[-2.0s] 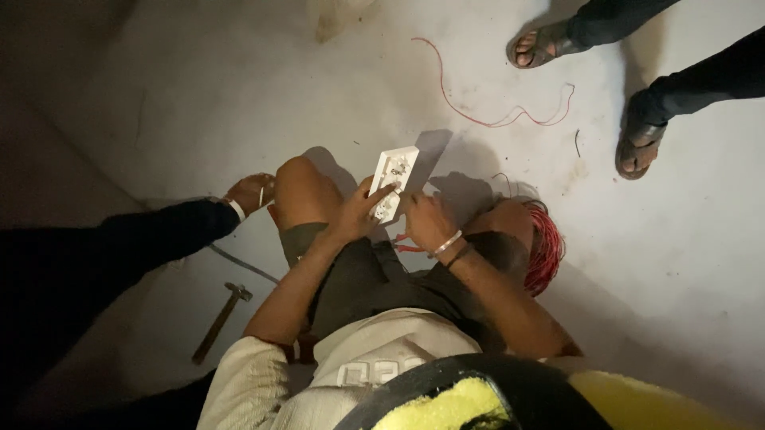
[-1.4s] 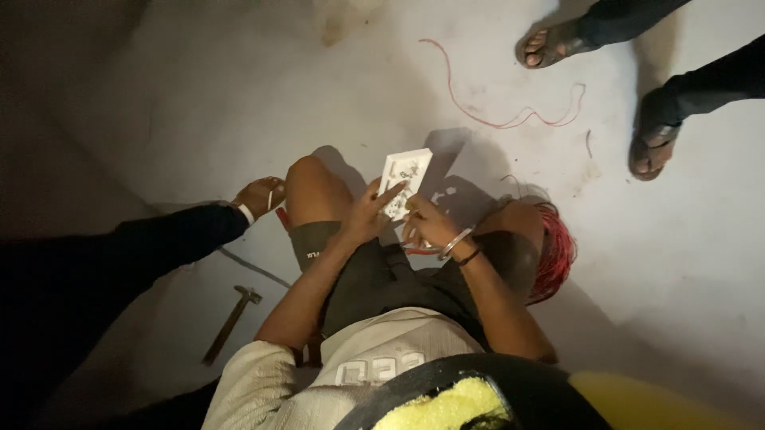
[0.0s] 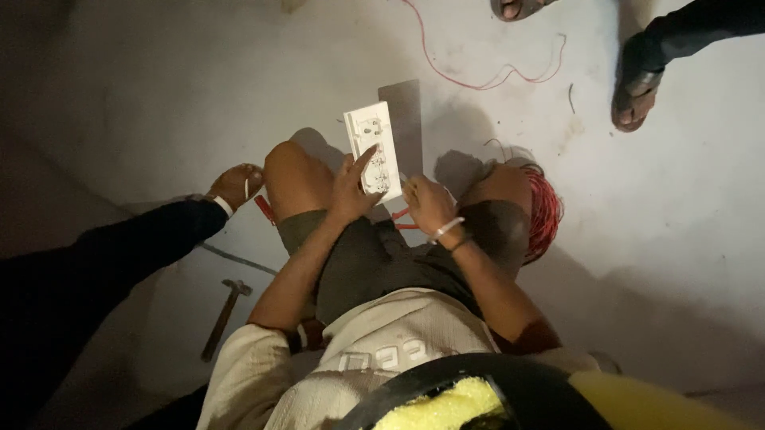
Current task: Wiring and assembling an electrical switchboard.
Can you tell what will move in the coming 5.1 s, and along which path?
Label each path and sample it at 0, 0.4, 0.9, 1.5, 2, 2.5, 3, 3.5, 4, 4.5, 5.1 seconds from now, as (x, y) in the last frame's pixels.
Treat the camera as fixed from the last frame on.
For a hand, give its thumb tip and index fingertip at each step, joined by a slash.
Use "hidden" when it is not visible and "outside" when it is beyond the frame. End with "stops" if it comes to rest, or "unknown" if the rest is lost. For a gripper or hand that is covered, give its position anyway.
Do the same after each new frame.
white switchboard panel: (374, 152) (384, 154) (381, 155) (380, 154) (380, 151) (381, 150) (385, 149) (387, 149) (390, 152) (391, 151) (397, 153)
yellow tester screwdriver: (406, 183) (402, 181) (401, 171) (403, 181) (399, 199) stops
left hand: (383, 194)/(374, 147) (389, 204)/(384, 153) (392, 202)/(376, 146) (391, 200)/(378, 149) (390, 198)/(376, 150) (388, 196)/(379, 152) (383, 194)/(381, 151) (383, 191)/(381, 152) (383, 194)/(385, 158) stops
right hand: (407, 193)/(410, 192) (388, 181)/(392, 181) (388, 179)/(394, 183) (406, 193)/(402, 172) (405, 209)/(400, 197) (406, 213)/(400, 195) (397, 213)/(400, 198) (395, 203)/(403, 202) (399, 206)/(402, 205) (399, 208)/(403, 200) (402, 212)/(401, 201)

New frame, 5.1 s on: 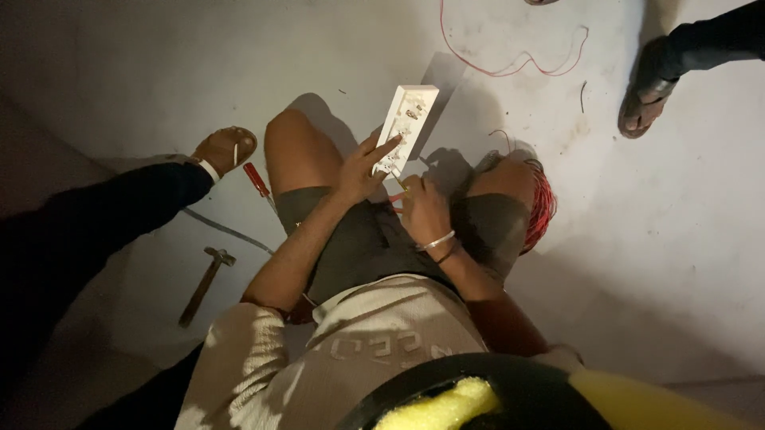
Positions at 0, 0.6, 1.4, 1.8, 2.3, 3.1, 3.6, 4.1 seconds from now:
yellow tester screwdriver: (402, 184) (402, 188) (407, 183) (406, 186) (409, 189) (421, 174) (420, 166) (424, 174)
right hand: (407, 194)/(406, 183) (407, 187)/(404, 188) (407, 190)/(409, 175) (399, 192)/(399, 183) (404, 192)/(404, 185) (421, 175)/(422, 163) (424, 165)/(425, 161) (425, 166)/(426, 162)

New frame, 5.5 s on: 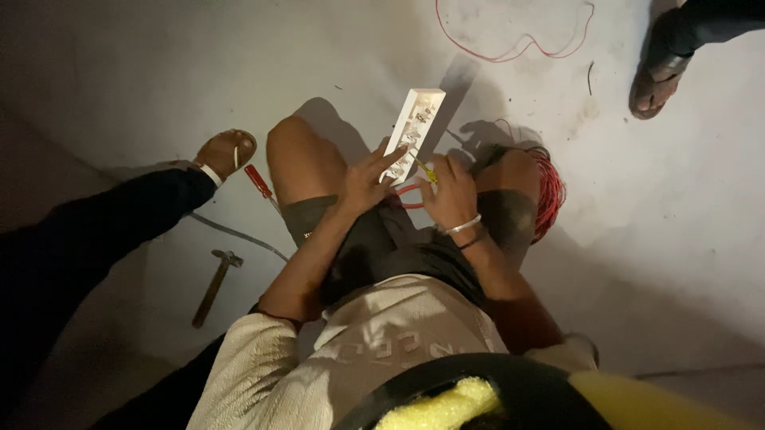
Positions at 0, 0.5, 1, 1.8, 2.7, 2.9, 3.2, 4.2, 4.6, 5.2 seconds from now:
white switchboard panel: (412, 135) (415, 141) (415, 146) (406, 148) (374, 161) (369, 155) (352, 149) (354, 165) stops
yellow tester screwdriver: (429, 174) (429, 173) (426, 179) (427, 186) (408, 179) stops
length of thin red wire: (498, 60) (498, 60) (498, 60) (498, 60) (498, 60) (498, 60) (461, 50) (431, 125) (417, 140) (395, 165)
left hand: (393, 178)/(403, 145) (391, 182)/(396, 138) (392, 185)/(389, 138) (384, 187)/(380, 150) (366, 184)/(359, 182) (368, 185)/(350, 178) (370, 190)/(357, 175) (325, 79)/(337, 92) (349, 121)/(355, 135) (389, 176)/(384, 184)
right hand: (428, 171)/(432, 159) (428, 173)/(432, 168) (419, 181)/(422, 172) (425, 171)/(418, 179) (405, 160)/(415, 163) (423, 108)/(435, 94) (451, 66)/(467, 35) (434, 173)/(434, 171) (391, 224)/(389, 218) (423, 160)/(411, 158)

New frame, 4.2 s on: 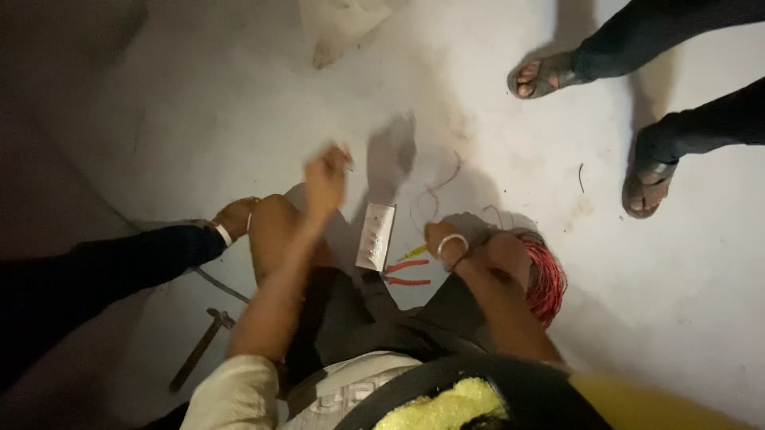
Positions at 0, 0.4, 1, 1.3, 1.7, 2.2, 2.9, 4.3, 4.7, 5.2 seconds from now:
length of thin red wire: (430, 197) (418, 209) (396, 230) (382, 271) (344, 280) (354, 304) (381, 300) (414, 242) (419, 247) (413, 251)
left hand: (339, 150)/(347, 162) (355, 186)/(359, 198) (389, 240)/(383, 246) (400, 303)/(421, 295) (399, 404)/(410, 392) (399, 402)/(404, 395) (371, 307)/(380, 302) (400, 241)/(407, 229) (415, 249)/(419, 225) (417, 249)/(414, 247)
right hand: (431, 238)/(430, 237) (386, 285)/(385, 279) (421, 227)/(410, 225) (420, 242)/(399, 239) (366, 270)/(343, 282) (328, 293)/(335, 291) (360, 226)/(367, 220) (441, 252)/(438, 238) (440, 249)/(439, 237) (431, 250)/(433, 244)

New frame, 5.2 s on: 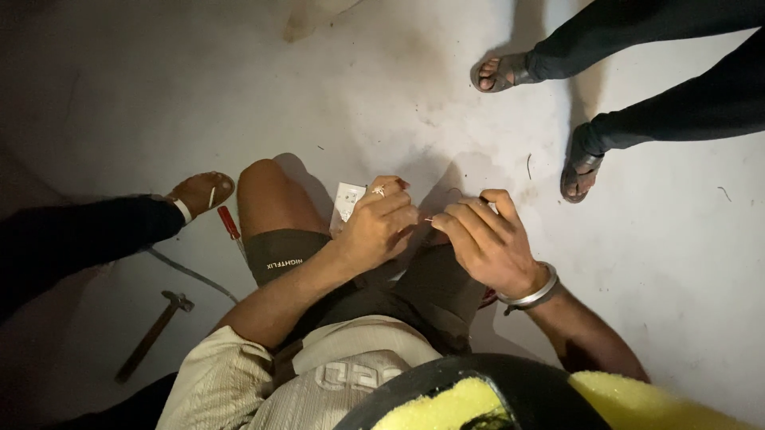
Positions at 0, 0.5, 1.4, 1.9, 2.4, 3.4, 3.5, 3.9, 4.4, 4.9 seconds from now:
white switchboard panel: (344, 209) (344, 209) (344, 209) (344, 209) (344, 209) (344, 209) (344, 209) (344, 209) (387, 196) (396, 183)
yellow tester screwdriver: (447, 192) (447, 192) (447, 192) (447, 192) (447, 192) (447, 192) (447, 192) (441, 182) (434, 169) (427, 156)
length of thin red wire: (427, 220) (425, 223) (434, 220) hidden hidden hidden (308, 251) (333, 258) (335, 254) (371, 221)
left hand: (422, 225)/(421, 221) (417, 228)/(422, 220) (411, 226)/(425, 214) (373, 207)/(386, 208) outside (274, 188)/(277, 183) (301, 190)/(307, 186) (333, 199)/(335, 198) (334, 192)/(336, 195) (367, 193)/(372, 190)
right hand: (440, 223)/(443, 217) (430, 226)/(434, 219) (445, 219)/(449, 213) (414, 195)/(412, 186) unknown

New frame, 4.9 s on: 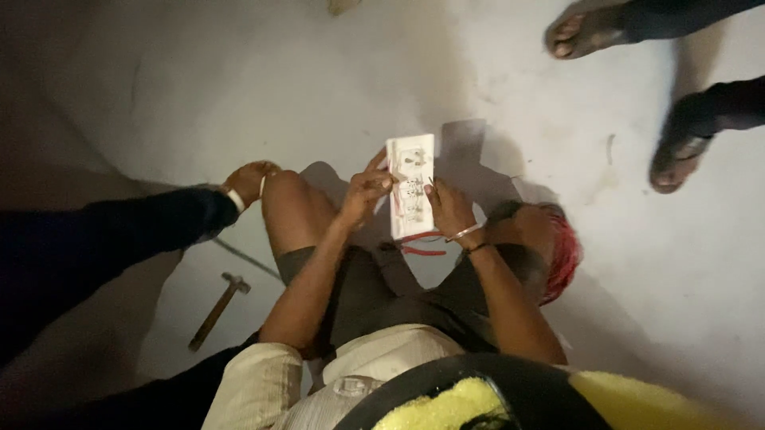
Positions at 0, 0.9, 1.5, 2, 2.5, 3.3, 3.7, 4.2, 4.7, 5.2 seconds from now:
white switchboard panel: (412, 186) (406, 209) (389, 209) (391, 220) (396, 221) (346, 223) (329, 230) (334, 224) (366, 202) (380, 200)
yellow tester screwdriver: (434, 189) (436, 203) (445, 207) (440, 199) (450, 200) (448, 209) (443, 216) (428, 231) (427, 244) (426, 258)
length of thin red wire: (394, 213) (396, 256) (396, 252) (421, 200) (406, 189) (403, 190) (398, 203) (320, 224) (418, 255) (407, 252)
left hand: (390, 182)/(396, 177) (418, 219)/(422, 213) (413, 224)/(418, 215) (412, 218)/(419, 211) (399, 205)/(409, 201) (386, 201)/(394, 190) (382, 214)/(391, 202) (387, 221)/(395, 209) (395, 205)/(375, 163) (404, 208)/(382, 166)
right hand: (428, 185)/(429, 191) (426, 195)/(426, 187) (420, 197)/(426, 187) (420, 188)/(419, 182) (421, 188)/(417, 184) (418, 194)/(425, 194) (415, 200)/(416, 195) (391, 216)/(394, 206) (430, 211)/(432, 201) (422, 212)/(415, 199)

